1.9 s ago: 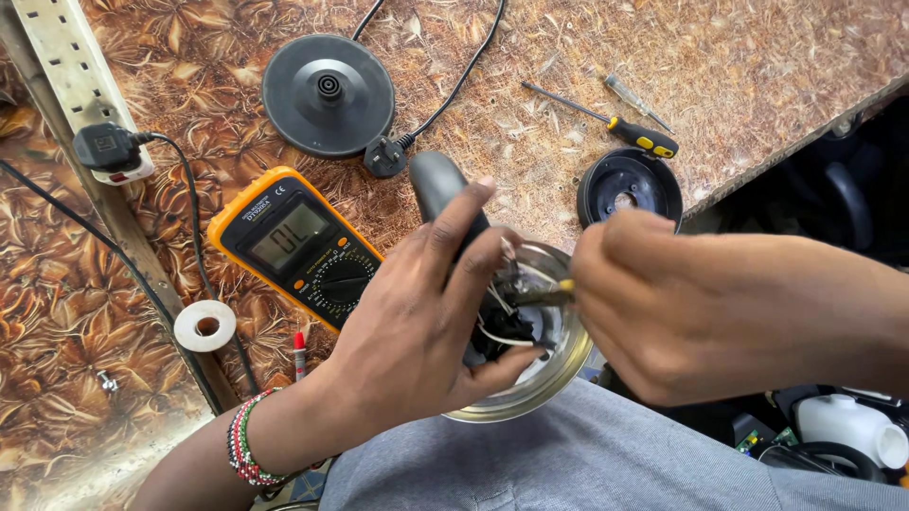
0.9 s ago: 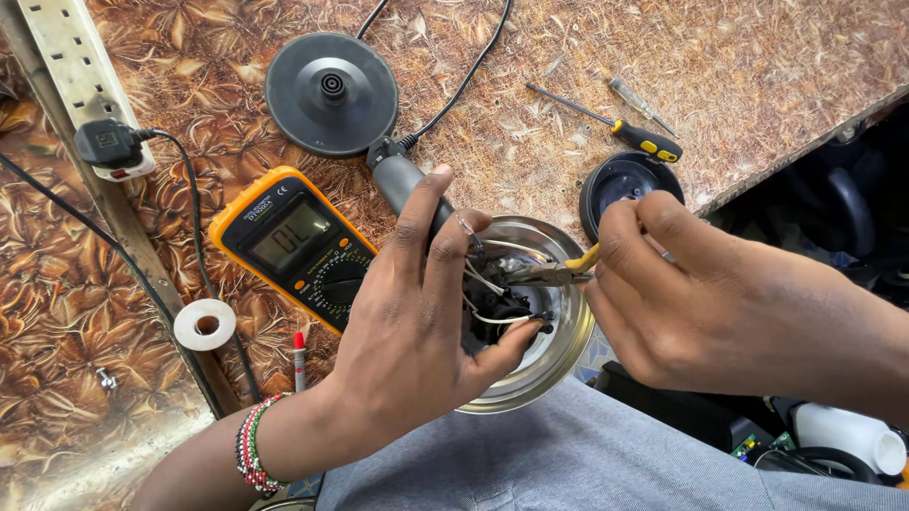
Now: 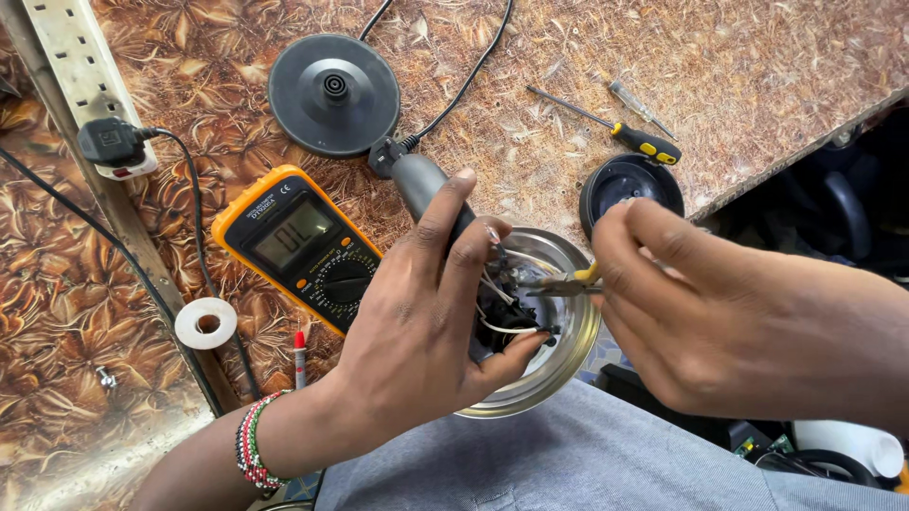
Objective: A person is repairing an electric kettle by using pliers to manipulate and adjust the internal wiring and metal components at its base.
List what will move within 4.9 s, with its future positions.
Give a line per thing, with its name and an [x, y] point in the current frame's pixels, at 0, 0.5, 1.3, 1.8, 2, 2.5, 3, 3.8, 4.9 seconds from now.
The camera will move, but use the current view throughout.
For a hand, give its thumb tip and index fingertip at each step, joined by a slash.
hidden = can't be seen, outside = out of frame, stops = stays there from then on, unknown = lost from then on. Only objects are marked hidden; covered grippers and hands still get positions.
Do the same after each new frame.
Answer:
steel electric kettle: [511, 311] [513, 318] [512, 323] [515, 324] [515, 325] [511, 298] [511, 302] [515, 319] [528, 330]
yellow-handled pliers: [581, 282] [568, 287] [593, 281] [559, 297] [628, 260] [581, 276] [591, 262] [568, 292] [576, 321]
left hand: [544, 333]/[501, 226] [551, 348]/[514, 239] [546, 361]/[525, 252] [548, 360]/[527, 253] [551, 363]/[528, 253] [546, 318]/[494, 212] [545, 324]/[500, 215] [552, 355]/[526, 245] [568, 368]/[551, 264]
right hand: [623, 300]/[663, 264] [640, 307]/[634, 251] [628, 301]/[669, 258] [626, 308]/[667, 260] [625, 316]/[676, 265] [624, 283]/[662, 302] [602, 284]/[670, 274] [629, 341]/[679, 279] [639, 357]/[692, 327]

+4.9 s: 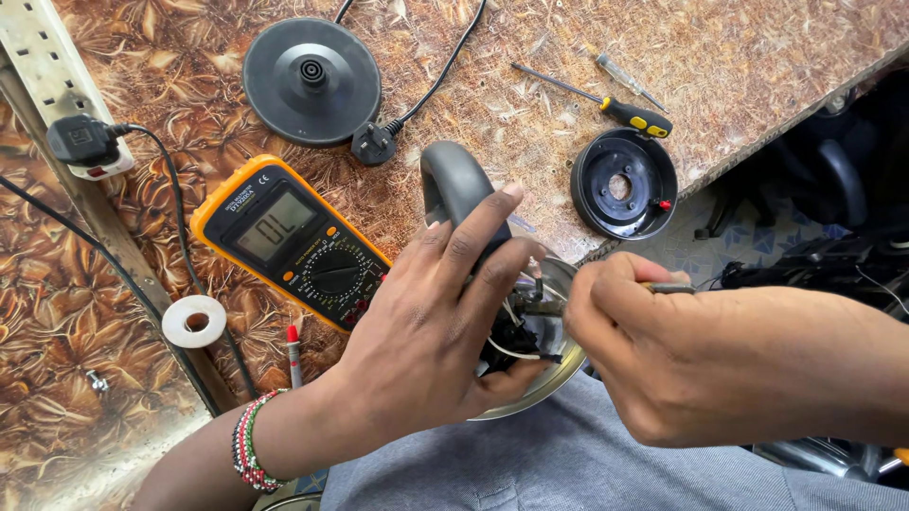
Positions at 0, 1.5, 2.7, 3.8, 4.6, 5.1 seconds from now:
steel electric kettle: [511, 321] [495, 302] [490, 287] [494, 291] [490, 302] [493, 293]
yellow-handled pliers: [562, 308] [567, 273] [561, 257] [565, 250] [555, 278] [564, 280]
left hand: [554, 358]/[532, 252] [536, 329]/[489, 211] [530, 304]/[458, 202] [533, 308]/[461, 198] [536, 327]/[491, 213] [535, 311]/[471, 204]
right hand: [627, 342]/[681, 309] [570, 304]/[610, 239] [588, 271]/[628, 247] [572, 284]/[613, 219] [606, 306]/[620, 241] [552, 311]/[636, 315]

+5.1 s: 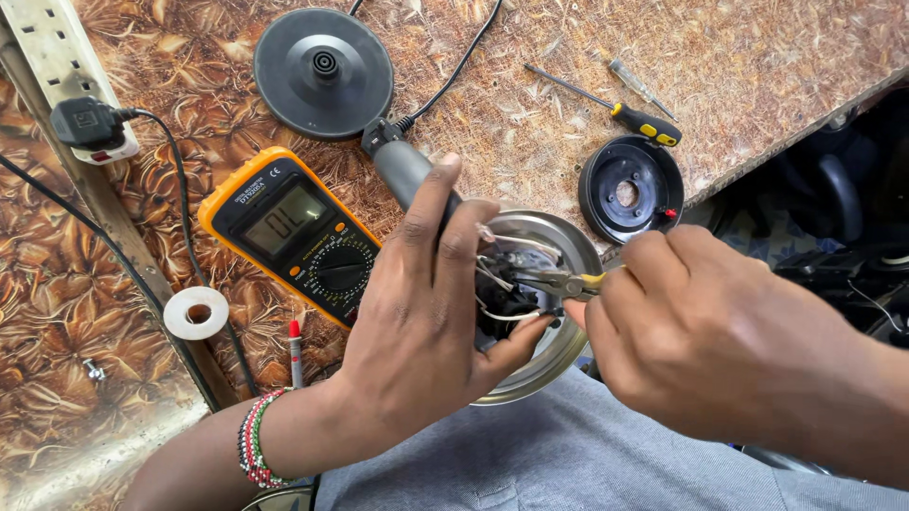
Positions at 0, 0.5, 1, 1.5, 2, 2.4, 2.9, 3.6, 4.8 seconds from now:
steel electric kettle: [511, 295] [520, 294] [514, 303] [515, 314] [517, 316] [517, 316] [512, 304] [508, 287] [510, 303]
yellow-handled pliers: [579, 285] [581, 292] [597, 278] [582, 287] [573, 294] [575, 297] [572, 288] [579, 275] [567, 281]
left hand: [553, 315]/[492, 204] [554, 303]/[480, 202] [546, 324]/[505, 199] [553, 344]/[526, 223] [555, 347]/[535, 227] [555, 350]/[537, 232] [553, 331]/[519, 212] [546, 301]/[476, 195] [551, 332]/[511, 209]
right hand: [567, 316]/[652, 323] [558, 320]/[629, 351] [602, 316]/[635, 257] [635, 328]/[627, 254] [636, 333]/[643, 260] [643, 310]/[688, 287] [647, 314]/[677, 293] [565, 307]/[638, 319] [645, 314]/[688, 269]

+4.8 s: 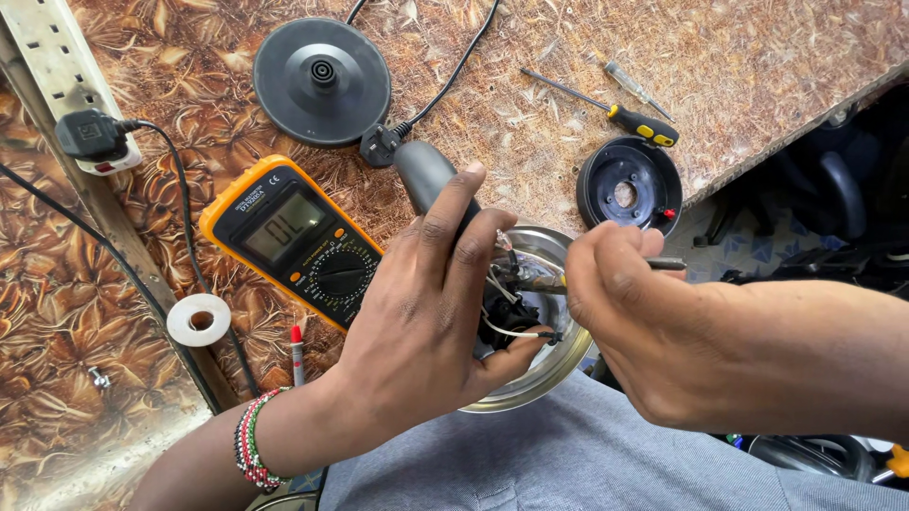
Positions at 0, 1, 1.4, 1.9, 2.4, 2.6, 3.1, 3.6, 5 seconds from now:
steel electric kettle: [506, 307] [505, 292] [508, 312] [513, 318] [506, 302] [502, 282] [527, 292] [527, 287] [531, 283]
yellow-handled pliers: [562, 284] [578, 272] [575, 289] [568, 297] [584, 284] [576, 270] [662, 243] [720, 223] [704, 239]
left hand: [547, 335]/[505, 214] [543, 307]/[473, 196] [553, 341]/[517, 225] [557, 350]/[524, 235] [547, 323]/[497, 209] [530, 292]/[457, 186] [549, 291]/[481, 191] [549, 295]/[483, 190] [557, 294]/[487, 186]
right hand: [640, 317]/[683, 270] [577, 296]/[641, 293] [626, 320]/[620, 247] [659, 306]/[676, 269] [607, 299]/[663, 325] [599, 285]/[634, 323] [660, 255]/[656, 281] [768, 229]/[701, 257] [744, 242]/[695, 273]

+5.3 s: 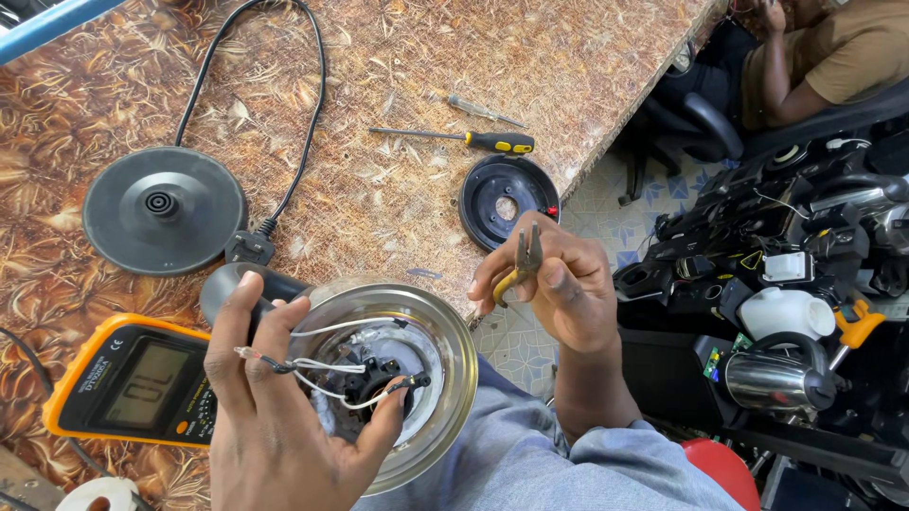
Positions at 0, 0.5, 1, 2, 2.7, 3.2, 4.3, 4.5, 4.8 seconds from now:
steel electric kettle: [366, 379] [368, 380] [370, 383] [378, 385] [375, 383] [378, 374] [388, 393] stops
yellow-handled pliers: [523, 270] [523, 268] [523, 274] [552, 297] [552, 284] [554, 294] [468, 345] stops
left hand: [400, 375]/[290, 302] [403, 379]/[296, 306] [406, 379]/[300, 310] [407, 378]/[303, 311] [394, 378]/[291, 309] [399, 389]/[306, 316] [426, 421]/[354, 341] stops
right hand: [551, 267]/[525, 299] [555, 264]/[536, 295] [549, 266]/[542, 306] [572, 291]/[542, 320] [572, 278]/[561, 310] [577, 295]/[561, 327] [475, 361]/[510, 344] [479, 365]/[504, 343] [461, 378]/[513, 346]

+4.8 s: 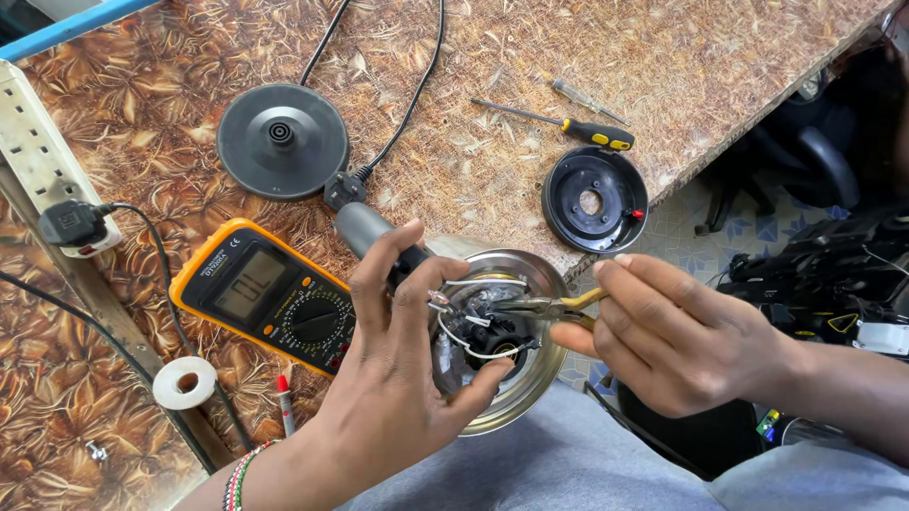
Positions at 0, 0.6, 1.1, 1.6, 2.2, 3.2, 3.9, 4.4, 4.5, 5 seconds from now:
steel electric kettle: [479, 328] [472, 334] [471, 339] [470, 332] [475, 320] [459, 324] [462, 322] [465, 323] stops
yellow-handled pliers: [560, 308] [552, 319] [539, 324] [536, 317] [551, 310] [529, 309] [539, 312] [538, 316] stops
left hand: [506, 364]/[461, 270] [499, 371]/[460, 274] [500, 375]/[465, 273] [496, 372]/[461, 271] [500, 355]/[462, 263] [481, 361]/[446, 264] [491, 362]/[460, 266] stops
right hand: [544, 335]/[603, 315] [581, 364]/[566, 314] [587, 383]/[546, 322] [587, 355]/[558, 302] [569, 335]/[602, 319] [548, 350]/[557, 302] [548, 348]/[567, 308] [582, 367]/[563, 302] [583, 365]/[568, 301] [570, 353]/[610, 323]

